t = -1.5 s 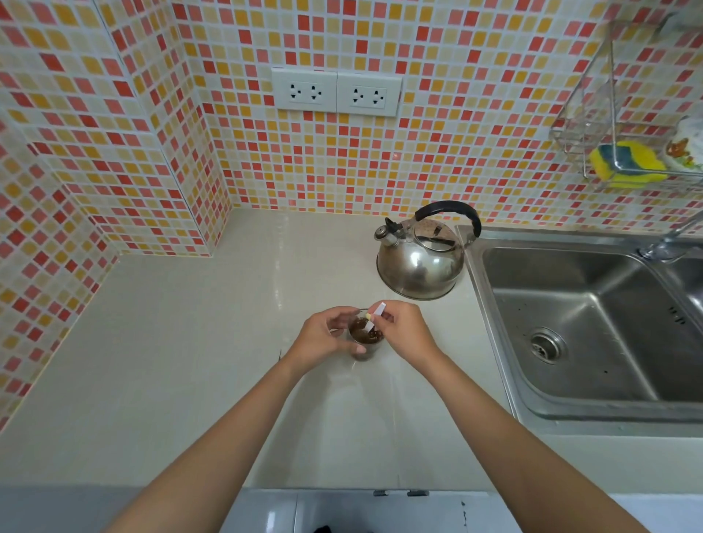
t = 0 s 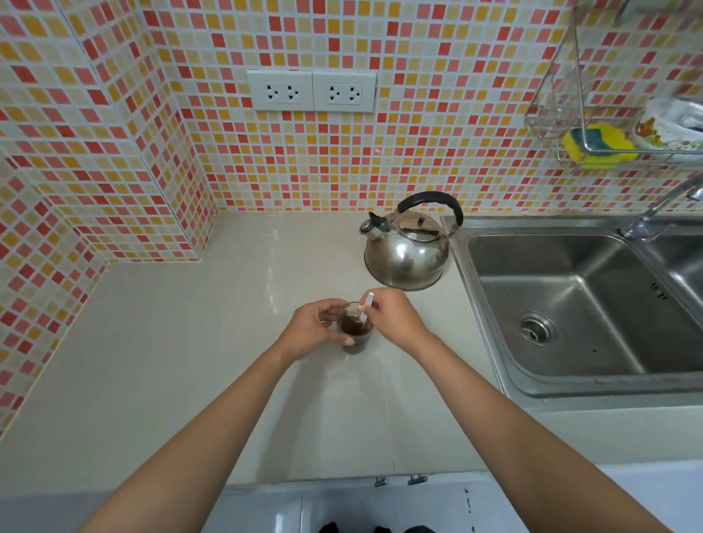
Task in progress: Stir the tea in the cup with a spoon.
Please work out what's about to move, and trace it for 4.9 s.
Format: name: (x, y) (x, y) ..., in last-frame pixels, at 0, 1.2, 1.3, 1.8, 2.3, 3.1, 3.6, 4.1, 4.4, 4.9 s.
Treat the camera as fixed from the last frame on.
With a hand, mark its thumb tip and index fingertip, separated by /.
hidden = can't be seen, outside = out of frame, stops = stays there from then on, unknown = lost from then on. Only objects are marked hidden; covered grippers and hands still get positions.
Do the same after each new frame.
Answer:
right hand: (365, 307)/(362, 314) (391, 298)/(385, 301) (382, 300)/(377, 303) (355, 315)/(352, 319) (365, 309)/(359, 316) (367, 310)/(362, 319) (363, 310)/(358, 318) (356, 310)/(354, 321) stops

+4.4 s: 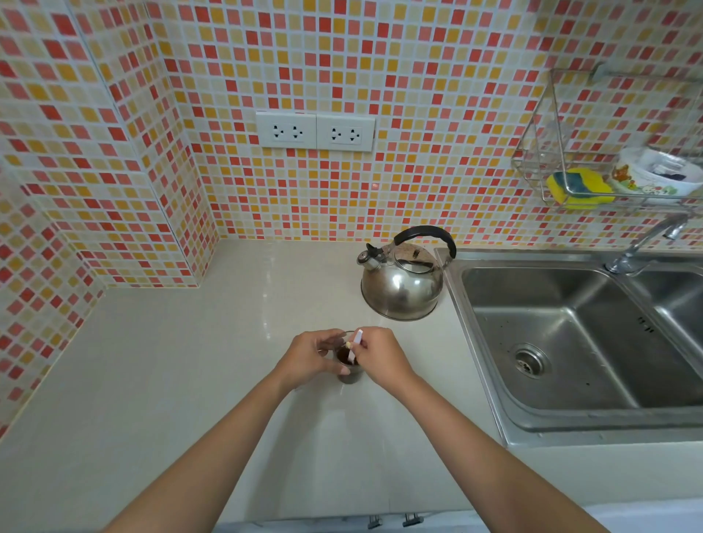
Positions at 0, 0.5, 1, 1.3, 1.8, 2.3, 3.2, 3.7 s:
white plastic spoon: (354, 348) (353, 346) (356, 346) (366, 336) (377, 325) (363, 349) (369, 347) (370, 349)
left hand: (347, 377)/(353, 340) (349, 378)/(357, 340) (351, 378)/(357, 342) (349, 378)/(356, 338) (347, 376)/(350, 336) (347, 377)/(345, 336) (348, 376)/(350, 339) (342, 383)/(339, 348)
right hand: (357, 337)/(354, 351) (355, 336)/(351, 348) (356, 339)/(353, 347) (372, 326)/(363, 332) (383, 316)/(377, 318) (366, 341)/(360, 356) (364, 344)/(374, 363) (367, 358)/(368, 355)

